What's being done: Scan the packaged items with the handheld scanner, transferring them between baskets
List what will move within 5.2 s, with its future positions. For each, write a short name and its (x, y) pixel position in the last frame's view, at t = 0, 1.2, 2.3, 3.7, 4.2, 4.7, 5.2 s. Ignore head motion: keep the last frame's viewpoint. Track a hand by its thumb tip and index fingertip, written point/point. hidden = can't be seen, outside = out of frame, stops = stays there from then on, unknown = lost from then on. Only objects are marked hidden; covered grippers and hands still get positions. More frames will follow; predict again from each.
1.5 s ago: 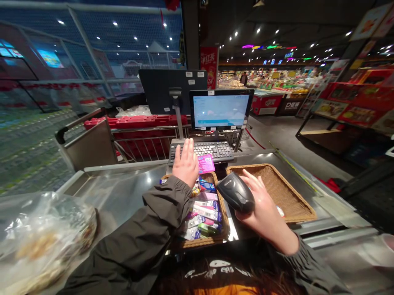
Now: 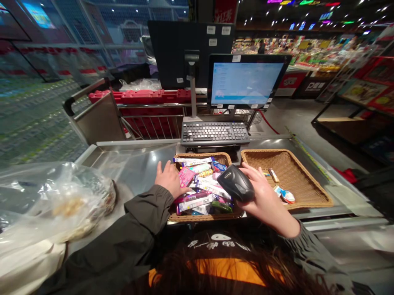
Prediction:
black handheld barcode scanner: (236, 184) (320, 186) (327, 174) (280, 170) (247, 180) (245, 182) (241, 183)
flat pink packet: (185, 176) hidden hidden hidden (181, 197) stops
blue candy stick: (266, 174) (266, 174) hidden (245, 136) (217, 141) (213, 146) (203, 170)
left hand: (191, 188)/(177, 173) (260, 163)/(261, 161) unknown
right hand: (238, 196)/(232, 177) (315, 195)/(320, 180) (323, 183)/(325, 168) (282, 180)/(277, 162) (248, 192)/(242, 172) (243, 194)/(240, 175) (241, 195)/(236, 177)

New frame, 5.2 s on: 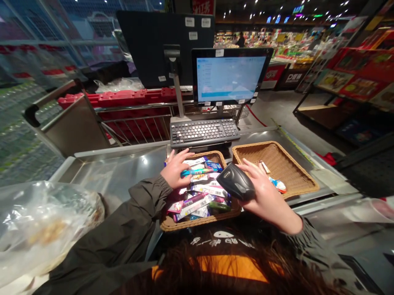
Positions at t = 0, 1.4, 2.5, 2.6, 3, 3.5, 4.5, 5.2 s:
black handheld barcode scanner: (236, 183) (320, 167) (318, 163) (319, 164) (319, 158) (282, 163) (257, 172) (242, 174)
clear candy tube with pink label: hidden hidden (252, 188) (256, 180) (279, 130) (245, 121) (211, 132) (188, 164)
left hand: (189, 175)/(191, 173) (263, 194)/(270, 195) (250, 185)/(257, 182) unknown
right hand: (237, 195)/(231, 177) (314, 177)/(319, 160) (311, 172)/(317, 156) (312, 172)/(319, 156) (308, 168)/(323, 147) (281, 172)/(278, 152) (259, 183)/(252, 160) (246, 188)/(237, 171)

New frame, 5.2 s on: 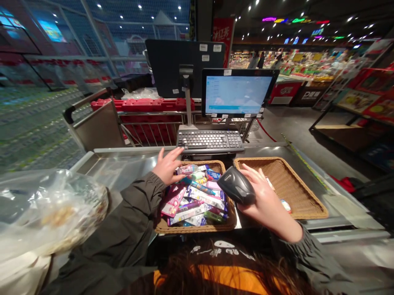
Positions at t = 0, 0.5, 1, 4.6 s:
black handheld barcode scanner: (236, 186) (212, 191) (257, 181) (322, 180)
clear candy tube with pink label: (187, 170) (171, 179) hidden (174, 172)
left hand: (184, 174)/(180, 170) (174, 183)/(167, 183) (191, 173)/(191, 167) (267, 184)/(267, 182)
right hand: (240, 200)/(232, 182) (215, 205)/(208, 185) (257, 195)/(255, 176) (315, 190)/(321, 174)

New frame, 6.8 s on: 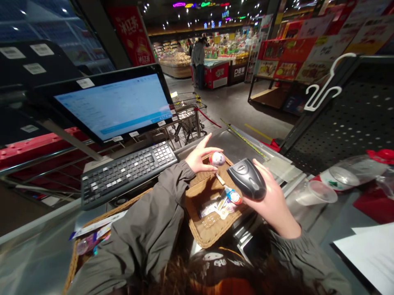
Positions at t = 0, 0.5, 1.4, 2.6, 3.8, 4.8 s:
black handheld barcode scanner: (247, 179) (207, 214) outside (140, 268) (257, 191) (239, 184)
pink and white candy egg: (217, 158) (141, 185) outside outside hidden hidden
left hand: (217, 171)/(220, 152) (156, 192)/(161, 162) (37, 280)/(54, 230) outside/(119, 287) (226, 208)/(226, 194) (195, 166)/(196, 156)
right hand: (240, 191)/(246, 167) (207, 228)/(197, 204) outside (148, 287)/(134, 264) (255, 205)/(254, 182) (236, 196)/(237, 171)

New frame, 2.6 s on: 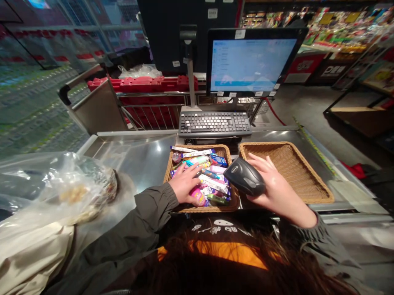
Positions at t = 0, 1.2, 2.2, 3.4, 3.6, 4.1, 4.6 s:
black handheld barcode scanner: (244, 177) (359, 183) (346, 166) (267, 171) (267, 171) (262, 169) (251, 170)
yellow and white packet with blue label: hidden hidden (307, 133) (232, 120) (229, 120) (217, 134) (191, 155)
left hand: (198, 205)/(200, 187) (274, 191)/(277, 182) (293, 136)/(297, 129) (218, 129)/(221, 120) (216, 130)/(218, 121) (207, 141)/(207, 134) (183, 159)/(185, 152)
right hand: (247, 190)/(240, 173) (348, 193)/(362, 174) (334, 175)/(353, 154) (267, 182)/(262, 161) (266, 183)/(262, 161) (262, 183)/(258, 163) (251, 184)/(247, 165)

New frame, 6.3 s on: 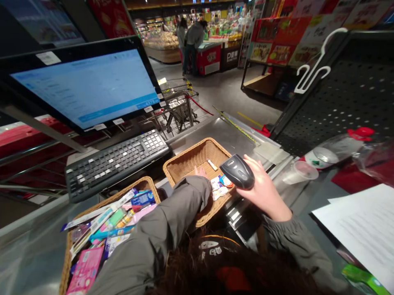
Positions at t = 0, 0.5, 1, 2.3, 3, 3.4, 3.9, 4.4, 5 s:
black handheld barcode scanner: (238, 172) (243, 164) (246, 168) (145, 250) (141, 249) (144, 244) (156, 232) (226, 181) (250, 168)
long white and purple packet: hidden hidden hidden (129, 170) (132, 193) (122, 204) stops
right hand: (236, 185)/(236, 163) (240, 175)/(241, 155) (243, 180)/(244, 161) (154, 263)/(131, 243) (150, 266)/(131, 242) (152, 263)/(136, 241) (162, 253)/(148, 228) (219, 195)/(224, 168) (246, 179)/(248, 158)

